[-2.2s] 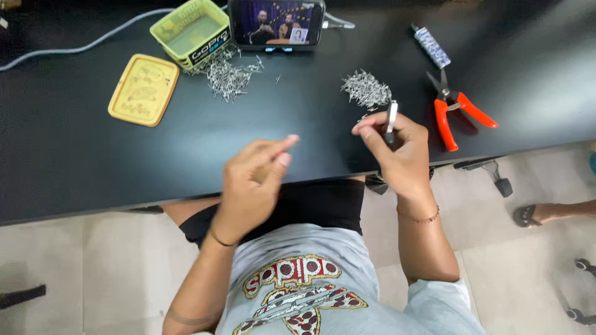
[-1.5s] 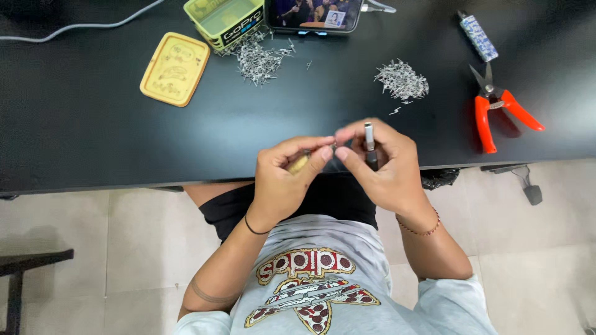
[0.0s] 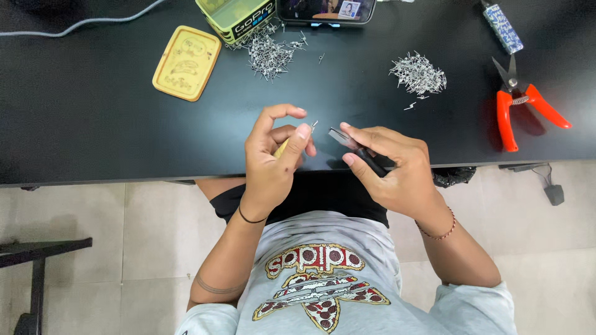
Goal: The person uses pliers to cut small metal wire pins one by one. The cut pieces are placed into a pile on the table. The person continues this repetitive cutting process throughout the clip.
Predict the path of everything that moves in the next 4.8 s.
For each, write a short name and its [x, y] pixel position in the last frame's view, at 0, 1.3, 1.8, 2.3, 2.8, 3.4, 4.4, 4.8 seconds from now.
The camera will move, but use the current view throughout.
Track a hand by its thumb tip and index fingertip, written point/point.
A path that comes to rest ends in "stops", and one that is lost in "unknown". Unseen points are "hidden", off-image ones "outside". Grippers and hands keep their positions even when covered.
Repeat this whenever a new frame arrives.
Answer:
black-handled pliers: [359, 149] [351, 146] [353, 147] [355, 148] [356, 148] [358, 149] [371, 147] [360, 147]
small wooden-handled awl tool: [284, 147] [291, 139] [289, 142] [293, 145] [297, 147] [293, 150] [287, 143] [282, 144]
small metal wire pin: [310, 129] [314, 118] [316, 122] [319, 127] [324, 125] [325, 128] [317, 123] [310, 123]
left hand: [305, 126]/[307, 116] [312, 122]/[308, 111] [311, 131]/[313, 116] [308, 133]/[317, 126] [321, 134]/[319, 120] [318, 135]/[322, 126] [314, 124]/[314, 118] [307, 124]/[307, 119]
right hand: [346, 154]/[342, 133] [343, 149]/[336, 133] [342, 151]/[336, 135] [342, 153]/[335, 137] [345, 152]/[339, 137] [346, 154]/[340, 139] [360, 152]/[355, 135] [350, 153]/[346, 132]

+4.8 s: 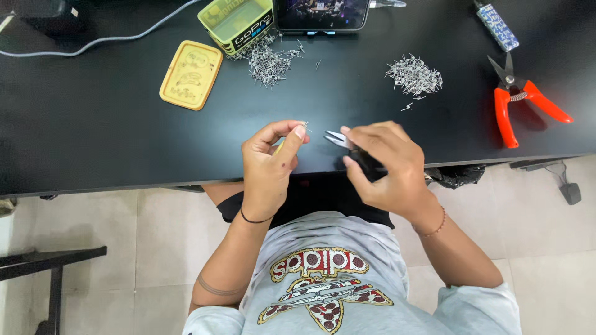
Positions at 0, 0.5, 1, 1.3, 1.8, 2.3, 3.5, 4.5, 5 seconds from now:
black-handled pliers: [355, 148] [342, 148] [381, 137] [447, 107] [414, 117] [395, 130] [351, 147] [356, 149] [349, 148]
small wooden-handled awl tool: [280, 148] [281, 149] [257, 119] [263, 124] [288, 142] [315, 164] [286, 151] stops
small metal wire pin: hidden hidden hidden hidden hidden [352, 137] [315, 132] [314, 132] [312, 127]
left hand: [304, 128]/[304, 123] [307, 130]/[306, 125] [272, 105]/[252, 67] [278, 109]/[267, 87] [310, 130]/[311, 111] [344, 153]/[349, 136] [312, 134]/[312, 127] [305, 129]/[301, 119] [313, 136]/[312, 117]
right hand: [346, 155]/[341, 134] [339, 149]/[332, 136] [377, 141]/[375, 126] [437, 109]/[434, 106] [398, 115]/[400, 118] [353, 140]/[362, 134] [337, 153]/[333, 132] [343, 156]/[339, 135] [334, 153]/[332, 133]

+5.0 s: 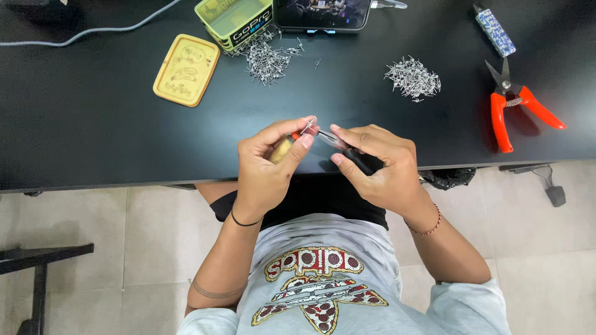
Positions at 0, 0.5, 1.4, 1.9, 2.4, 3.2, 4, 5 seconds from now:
black-handled pliers: [348, 149] [347, 147] [350, 148] [349, 150] [350, 148] [354, 150] [365, 150] [415, 112]
small wooden-handled awl tool: [282, 149] [287, 146] [284, 147] [291, 161] [288, 149] [292, 157] [290, 151] [266, 120]
left hand: [312, 136]/[312, 117] [310, 126]/[310, 114] [312, 135]/[310, 119] [305, 134]/[314, 129] [313, 137]/[316, 125] [315, 134]/[320, 128] [317, 133]/[319, 129] [281, 110]/[249, 60]
right hand: [333, 154]/[332, 133] [338, 150]/[333, 133] [339, 152]/[336, 134] [339, 154]/[335, 137] [341, 153]/[337, 136] [342, 155]/[338, 138] [354, 156]/[351, 135] [406, 119]/[410, 113]

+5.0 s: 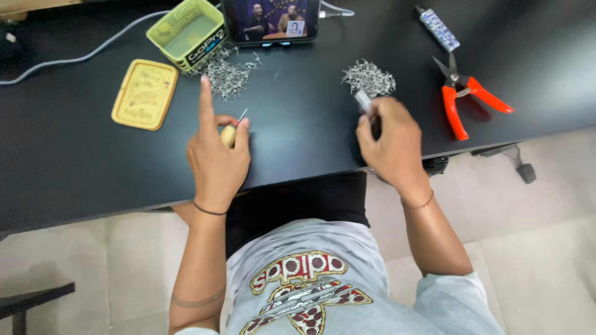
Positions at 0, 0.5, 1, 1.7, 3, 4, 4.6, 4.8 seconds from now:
black-handled pliers: [371, 113] [378, 114] [349, 132] [319, 145] [306, 158] [308, 158] stops
small wooden-handled awl tool: [228, 136] [230, 139] [262, 169] [255, 166] [246, 164] [246, 168] [249, 156] [252, 155]
small metal wire pin: hidden hidden [316, 133] [281, 140] [274, 141] [271, 142] [270, 134] [272, 133]
left hand: [242, 125]/[202, 81] [248, 129]/[229, 100] [285, 155]/[286, 134] [277, 147]/[278, 136] [269, 140]/[268, 145] [274, 152]/[270, 138] [267, 137]/[262, 128] [269, 139]/[266, 126]
right hand: [364, 120]/[366, 114] [370, 116]/[367, 114] [319, 135]/[322, 132] [304, 156]/[304, 140] [298, 166]/[292, 148] [296, 163]/[290, 145] [301, 160]/[293, 145] [302, 160]/[294, 146]

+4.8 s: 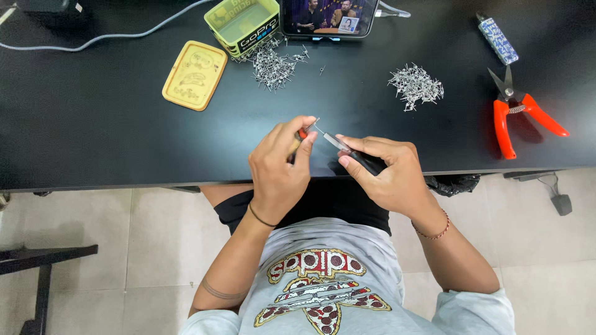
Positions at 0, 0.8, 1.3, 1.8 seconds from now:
black-handled pliers: [352, 153] [356, 156] [359, 157] [364, 159]
small wooden-handled awl tool: [293, 145] [299, 167] [297, 155] [301, 161]
small metal wire pin: [317, 126] [323, 138] [327, 135] [332, 141]
left hand: [313, 131]/[312, 119] [314, 143]/[322, 135] [320, 143]/[323, 133] [329, 145]/[329, 133]
right hand: [343, 157]/[337, 142] [345, 162]/[337, 147] [347, 161]/[340, 146] [352, 164]/[345, 149]

